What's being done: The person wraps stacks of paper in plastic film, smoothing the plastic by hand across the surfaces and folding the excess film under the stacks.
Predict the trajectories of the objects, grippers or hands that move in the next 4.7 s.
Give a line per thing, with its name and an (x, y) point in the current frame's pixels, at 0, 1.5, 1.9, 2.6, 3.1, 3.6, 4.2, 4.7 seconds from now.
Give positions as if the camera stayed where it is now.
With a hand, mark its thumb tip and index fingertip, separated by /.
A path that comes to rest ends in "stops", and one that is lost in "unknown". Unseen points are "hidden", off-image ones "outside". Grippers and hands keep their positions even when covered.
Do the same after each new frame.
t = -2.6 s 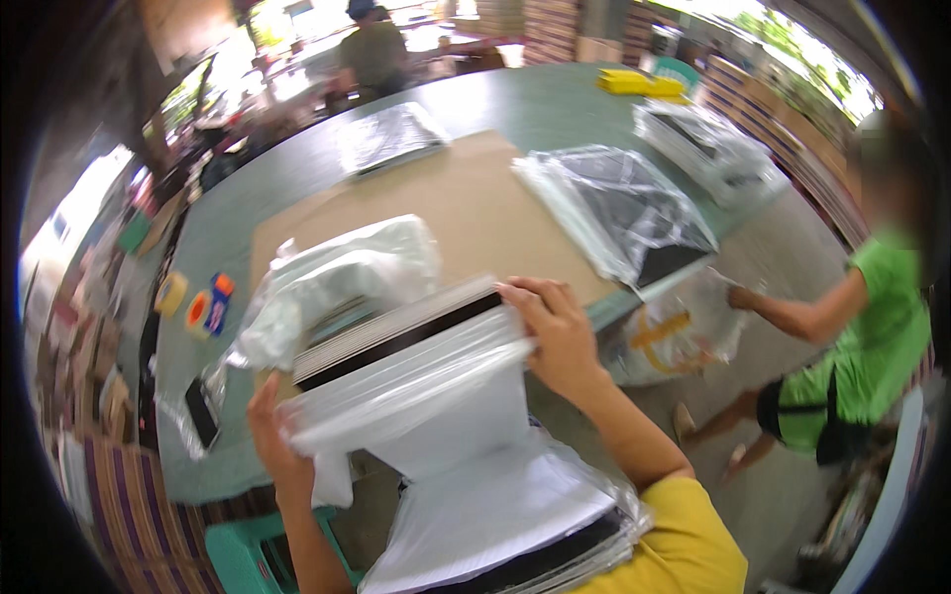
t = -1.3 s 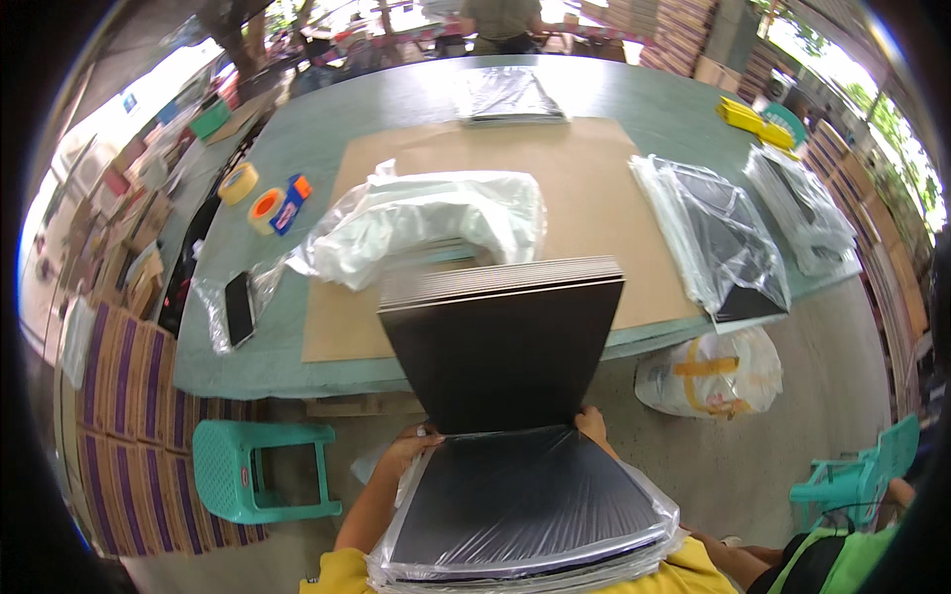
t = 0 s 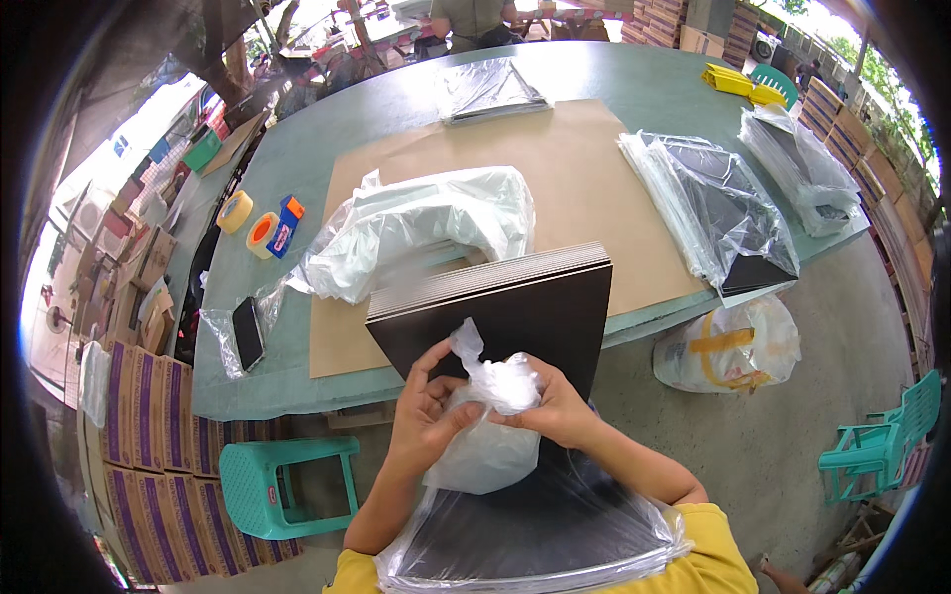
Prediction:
bunch of clear plastic bags: (487, 419) (486, 406) (486, 405) (438, 418) (450, 419) (434, 442) (489, 468) (488, 430)
left hand: (475, 410)/(447, 351) (522, 439)/(511, 393) (509, 430)/(508, 391) (355, 404)/(350, 400) (424, 396)/(421, 397) (535, 482)/(526, 452) (452, 430)/(462, 439) (459, 455)/(448, 448)
right hand: (494, 419)/(488, 372) (483, 426)/(485, 428) (497, 422)/(494, 419) (527, 398)/(526, 404) (558, 379)/(548, 395) (521, 425)/(524, 393) (512, 476)/(506, 478) (597, 424)/(586, 397)

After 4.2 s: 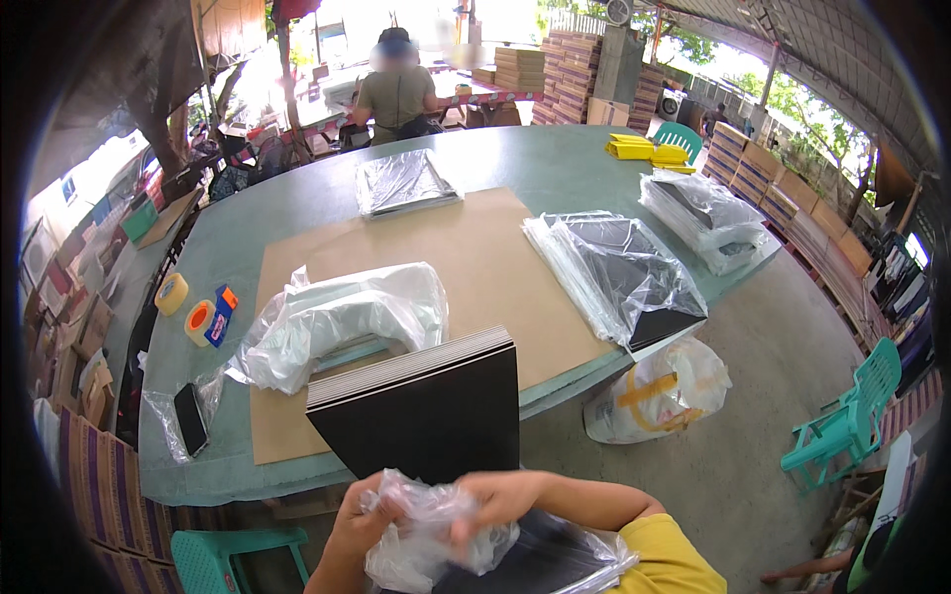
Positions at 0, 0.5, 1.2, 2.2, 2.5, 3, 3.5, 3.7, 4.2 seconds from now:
bunch of clear plastic bags: (431, 527) (427, 501) (379, 500) (346, 504) (324, 534) (372, 515) (354, 534) (331, 528) (392, 513)
black and white paper board: hidden hidden hidden (418, 485) (430, 471) (460, 523) (474, 540) (462, 559) (457, 549)
left hand: (393, 498)/(403, 506) (404, 525)/(393, 520) (373, 532)/(365, 529) (310, 477)/(308, 443) (314, 499)/(309, 478) (395, 518)/(391, 514) (348, 504)/(345, 495) outside (446, 482)/(442, 448)
right hand: (452, 530)/(449, 536) (530, 483)/(515, 462) (507, 473)/(507, 461) (562, 385)/(530, 370) (571, 422)/(563, 405) (520, 478)/(519, 476) (532, 440)/(530, 441) (617, 525)/(547, 562) (451, 506)/(445, 501)

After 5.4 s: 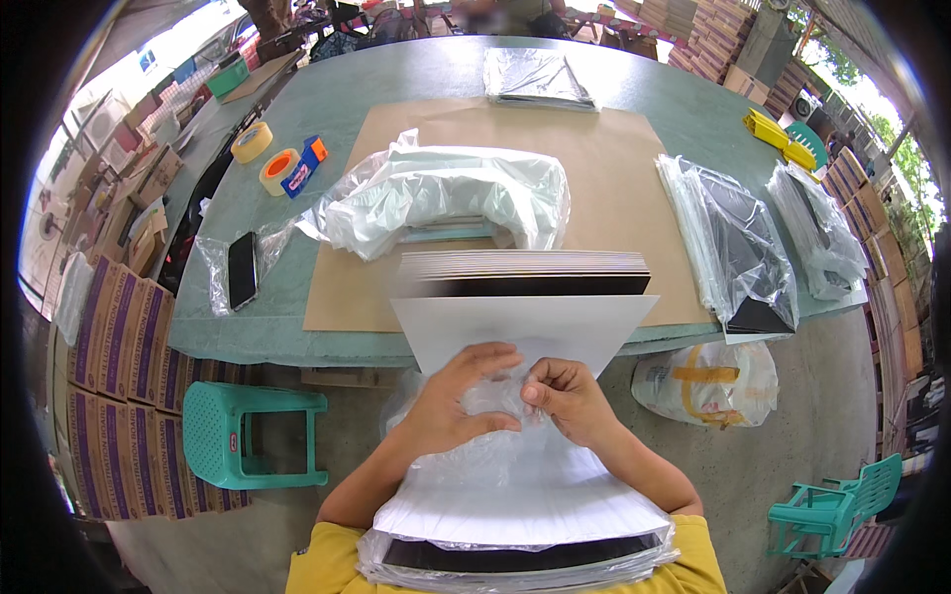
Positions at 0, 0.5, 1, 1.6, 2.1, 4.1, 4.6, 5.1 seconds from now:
bunch of clear plastic bags: (483, 416) (449, 415) (477, 395) (444, 390) (381, 404) (486, 433) (357, 398) (362, 450)
black and white paper board: (523, 334) (523, 334) (523, 334) (523, 334) (523, 334) (523, 334) (509, 380) (533, 403)
left hand: (495, 392)/(516, 363) (368, 366)/(375, 377) (509, 417)/(484, 412) (389, 348)/(382, 350) (514, 436)/(508, 415) (457, 458)/(447, 446) (374, 336)/(388, 305) (400, 408)/(421, 395)
right hand: (530, 390)/(530, 390) (571, 380)/(558, 383) (528, 384)/(519, 381) (585, 352)/(575, 378) (537, 415)/(553, 369) (683, 323)/(687, 305) (680, 341)/(667, 302) (621, 393)/(611, 388)

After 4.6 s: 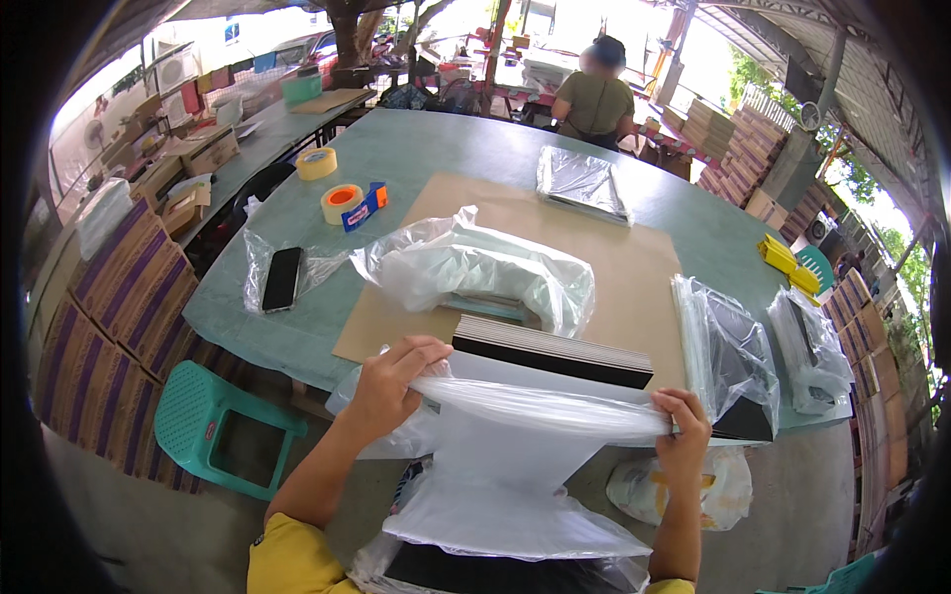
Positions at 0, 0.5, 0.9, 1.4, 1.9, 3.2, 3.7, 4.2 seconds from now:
plastic-wrapped stack of black boards: (498, 573) (498, 573) (498, 573) (532, 523) (691, 494) (675, 504) (676, 479) (571, 407)
bunch of clear plastic bags: (389, 423) (363, 476) (332, 501) hidden hidden hidden hidden hidden
black and white paper board: (523, 438) (526, 470) (504, 517) hidden hidden hidden hidden hidden
left hand: (418, 376)/(441, 352) (410, 447)/(430, 441) (430, 469)/(425, 465) (394, 492)/(402, 477) (424, 455)/(426, 430) (454, 402)/(442, 366) (439, 410)/(418, 376) (463, 472)/(447, 437)
right hand: (667, 429)/(662, 395) (606, 475)/(597, 470) (561, 488)/(560, 487) (614, 544)/(611, 503) (601, 473)/(625, 446) (593, 447)/(615, 417) (607, 452)/(616, 432) (564, 486)/(585, 456)

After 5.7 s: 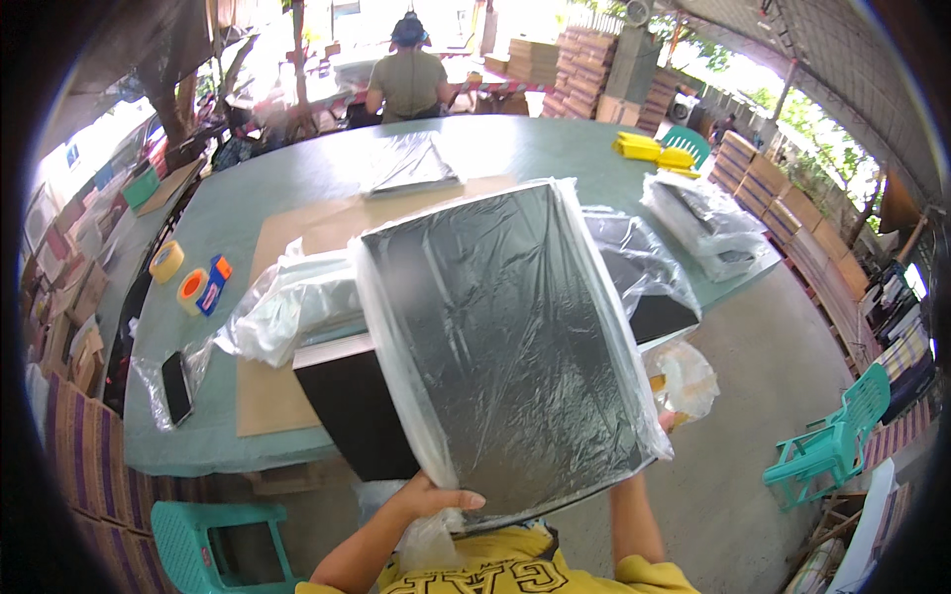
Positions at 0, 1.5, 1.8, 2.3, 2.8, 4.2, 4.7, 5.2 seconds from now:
stack of black paper boards: (349, 404) (349, 404) (349, 404) (349, 404) (398, 405) (386, 392) stops
plastic-wrapped stack of black boards: (505, 349) (620, 265) (626, 267) (614, 267) stops
bunch of clear plastic bags: (431, 538) (403, 500) (398, 502) (333, 521) (329, 536) (398, 501) (400, 489) (381, 481)
left hand: (477, 500)/(470, 459) (481, 516)/(477, 512) (470, 517)/(464, 513) (365, 508)/(347, 491) (371, 473)/(336, 451) (394, 470)/(388, 454) (360, 470)/(356, 473) (423, 500)/(420, 494)
right hand: (663, 423)/(625, 395) (644, 315)/(643, 317) (656, 328)/(646, 325) (522, 380)/(518, 359) (458, 397)/(464, 384) (437, 510)/(439, 507) (451, 477)/(452, 481) (441, 479)/(446, 484)

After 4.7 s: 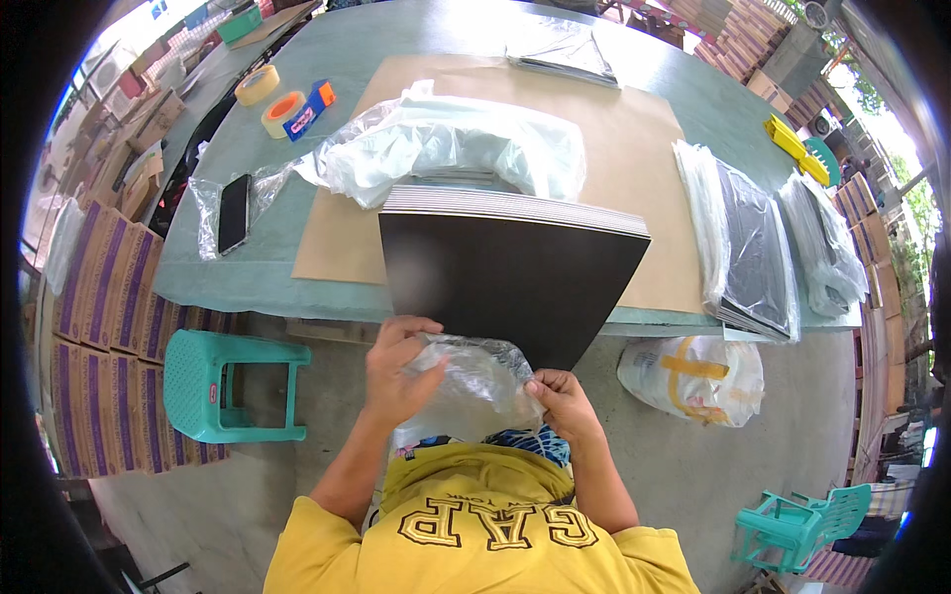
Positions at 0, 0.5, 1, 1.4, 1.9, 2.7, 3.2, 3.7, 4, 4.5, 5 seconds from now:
bunch of clear plastic bags: (468, 389) (450, 374) (427, 360) (438, 381) (482, 392) (486, 411) (504, 400) (512, 381) (506, 384) (504, 354) (436, 332)
left hand: (436, 357)/(429, 360) (493, 411)/(490, 403) (329, 324)/(317, 318) (539, 422)/(534, 419) (506, 406)/(521, 380) (427, 364)/(448, 385) (437, 382)/(440, 374) (439, 430)/(437, 417) (423, 425)/(422, 421) (405, 386)/(406, 382) (370, 302)/(359, 288)
right hand: (523, 391)/(521, 395) (518, 393)/(518, 399) (548, 390)/(542, 398) (558, 421)/(562, 340) (560, 376)/(546, 351) (583, 472)/(548, 460) (590, 500)/(586, 495) (581, 419)/(573, 370) (580, 406)/(571, 365) (589, 381)/(583, 358) (658, 320)/(656, 288)

